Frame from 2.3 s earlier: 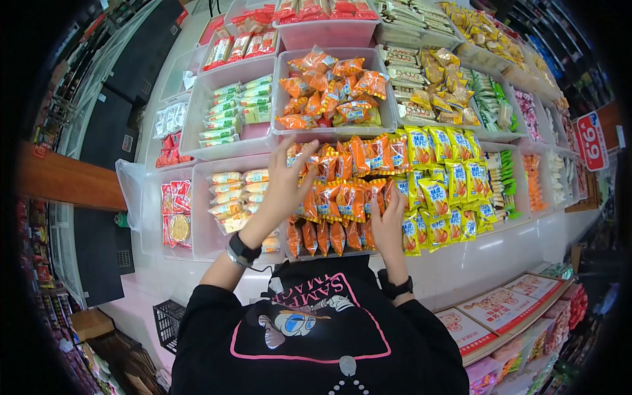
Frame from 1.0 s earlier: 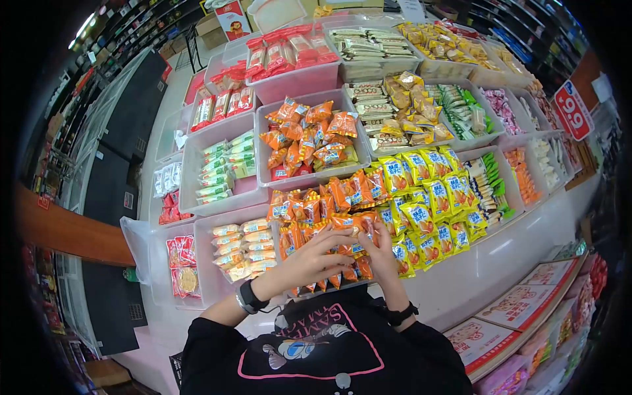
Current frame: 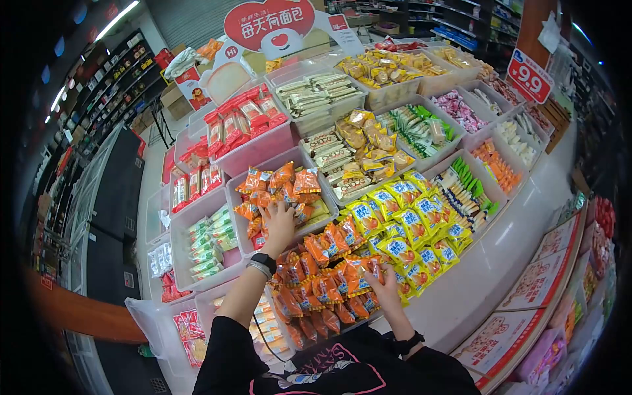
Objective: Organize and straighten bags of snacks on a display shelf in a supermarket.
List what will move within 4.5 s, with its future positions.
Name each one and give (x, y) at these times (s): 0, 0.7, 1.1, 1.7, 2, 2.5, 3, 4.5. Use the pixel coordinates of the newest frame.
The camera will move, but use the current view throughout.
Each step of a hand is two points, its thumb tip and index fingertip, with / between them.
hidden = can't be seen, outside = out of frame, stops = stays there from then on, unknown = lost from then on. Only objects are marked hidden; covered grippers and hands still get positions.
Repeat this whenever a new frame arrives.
orange snack bag: (362, 273) (381, 272) (365, 263) (359, 263) stops
orange snack bag: (298, 211) (248, 289) (253, 321) (270, 319) (276, 321) (334, 322) (332, 331) (300, 333)
left hand: (296, 218)/(291, 210) (225, 290)/(226, 296) (232, 322)/(236, 326) (247, 318)/(251, 323) (253, 317)/(256, 323) (317, 313)/(315, 318) (294, 332)/(296, 332) (289, 341)/(289, 335)
right hand: (365, 271)/(374, 264) (382, 273)/(392, 263) (368, 261)/(376, 250) (367, 265)/(370, 259) (367, 262)/(370, 255) (337, 323)/(340, 306) (327, 335)/(337, 321) (299, 327)/(305, 322)

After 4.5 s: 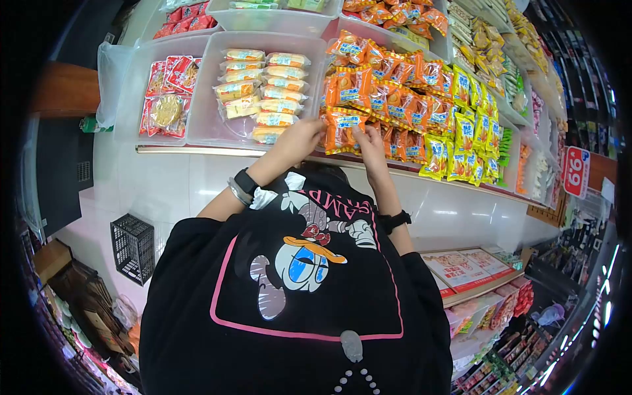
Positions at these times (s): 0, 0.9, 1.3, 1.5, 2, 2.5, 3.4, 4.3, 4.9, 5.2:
orange snack bag: (345, 130) (340, 131) (330, 143) (332, 115) (358, 138) (334, 140) (333, 138) (337, 132) stops
left hand: (324, 133)/(326, 126) (336, 129)/(333, 108) (331, 125)/(321, 122) (322, 103)/(311, 107) (329, 142)/(336, 130) (320, 109)/(336, 102) (330, 107)/(335, 106) (324, 142)/(341, 118) stops
right hand: (353, 124)/(354, 123) (342, 136)/(354, 116) (336, 148)/(338, 127) (369, 128)/(380, 116) (365, 135)/(375, 123) (338, 136)/(348, 115) (336, 137)/(335, 120) (344, 132)/(353, 114) (341, 144)/(346, 119) (342, 143)/(346, 118)

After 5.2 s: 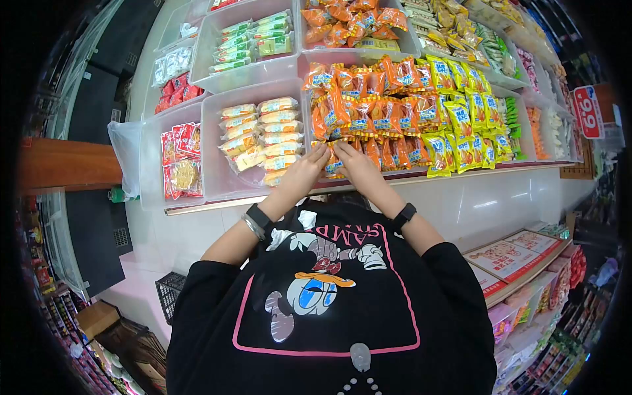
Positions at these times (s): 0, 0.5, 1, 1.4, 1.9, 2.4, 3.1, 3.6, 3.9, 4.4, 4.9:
orange snack bag: hidden hidden hidden hidden hidden hidden (361, 22) (353, 29) (357, 16) (432, 132) (434, 119)
orange snack bag: hidden hidden hidden hidden hidden hidden hidden hidden (355, 31) (414, 188) (405, 139)
left hand: (322, 170)/(327, 148) (323, 166)/(328, 145) (314, 166)/(321, 149) (318, 142)/(317, 132) (366, 130)/(366, 123) (343, 103)/(344, 97) (367, 35)/(364, 10) (352, 35)/(362, 16) (348, 29)/(367, 9) (396, 197)/(429, 159) (390, 147)/(412, 154)
right hand: (340, 169)/(336, 145) (341, 165)/(337, 141) (353, 169)/(356, 148) (420, 167)/(421, 164) (468, 166)/(468, 163) (459, 163)/(459, 158) (456, 154)/(456, 146) (452, 150)/(453, 144) (455, 155)/(457, 149) (455, 112)/(432, 114) (446, 115)/(436, 106)

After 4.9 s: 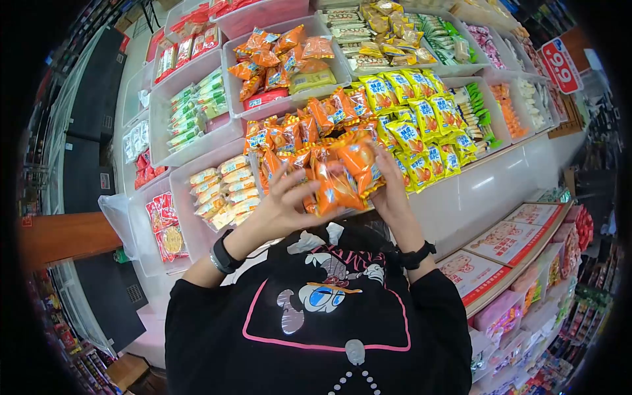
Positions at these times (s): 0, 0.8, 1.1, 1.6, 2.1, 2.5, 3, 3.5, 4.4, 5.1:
orange snack bag: (359, 164) (377, 166) (335, 176) (294, 215) (308, 207) stops
orange snack bag: (335, 191) (341, 199) (341, 199) (339, 196) (347, 199) (359, 198) (365, 206) (344, 194) (338, 195) (337, 195)
left hand: (318, 207)/(333, 214) (324, 186)/(323, 175) (332, 184)/(326, 164) (286, 210)/(275, 194) (308, 200)/(300, 184) (311, 225)/(314, 205) (309, 220)/(310, 199) (308, 214)/(308, 193) (309, 216)/(318, 196) (315, 219)/(325, 197)
right hand: (370, 157)/(362, 147) (380, 167)/(384, 152) (346, 182)/(343, 170) (339, 204)/(354, 177) (344, 207)/(359, 189) (356, 203)/(372, 194) (361, 205)/(374, 201) (344, 192)/(356, 193) (336, 189)/(349, 190) (332, 196)/(348, 177)

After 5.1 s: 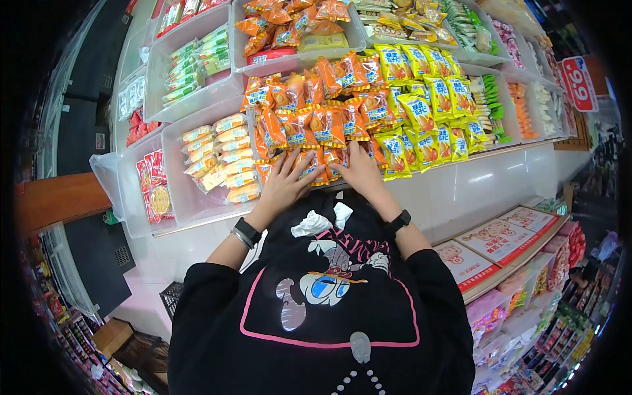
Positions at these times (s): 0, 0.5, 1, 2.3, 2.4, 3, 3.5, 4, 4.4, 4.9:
orange snack bag: hidden hidden (256, 37) (268, 36) (269, 35) (267, 35) (265, 40) (290, 80) (346, 166) (370, 155)
orange snack bag: hidden hidden (254, 19) (270, 20) (270, 18) (268, 19) (271, 22) (298, 68) (349, 131) (339, 123)
left hand: (311, 187)/(324, 164) (296, 174)/(309, 154) (241, 51)/(234, 22) (256, 49)/(264, 24) (256, 43)/(266, 23) (270, 47)/(266, 23) (257, 46)/(270, 26) (263, 85)/(279, 60) (323, 159)/(332, 148) (330, 143)/(350, 125)
right hand: (331, 164)/(351, 145) (353, 167)/(361, 158) (386, 152)/(388, 151) (379, 144)/(380, 141) (379, 147)/(380, 144) (395, 157)/(396, 154) (396, 162)/(396, 157) (388, 136)/(390, 134) (355, 138)/(352, 122) (373, 148)/(380, 118)

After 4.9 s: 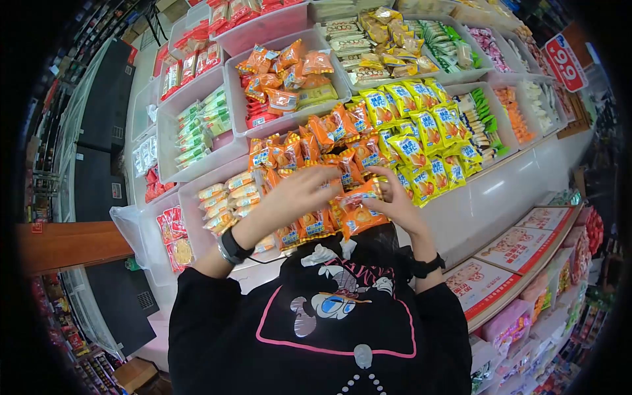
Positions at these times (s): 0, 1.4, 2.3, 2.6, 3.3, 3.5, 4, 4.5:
orange snack bag: (330, 184) (270, 193) (355, 229) (389, 201) (408, 196) (415, 193) (410, 191) (384, 152)
left hand: (325, 201)/(339, 185) (260, 197)/(262, 179) (336, 226)/(350, 213) (330, 219)/(341, 208) (322, 236)/(333, 215) (321, 233)/(333, 214) (322, 239)/(332, 213) (320, 234)/(330, 213)
right hand: (363, 200)/(368, 170) (368, 198)/(378, 195) (351, 216)/(353, 205) (387, 199)/(394, 194) (411, 193)/(417, 188) (415, 191)/(424, 185) (412, 191)/(417, 185) (384, 152)/(397, 142)

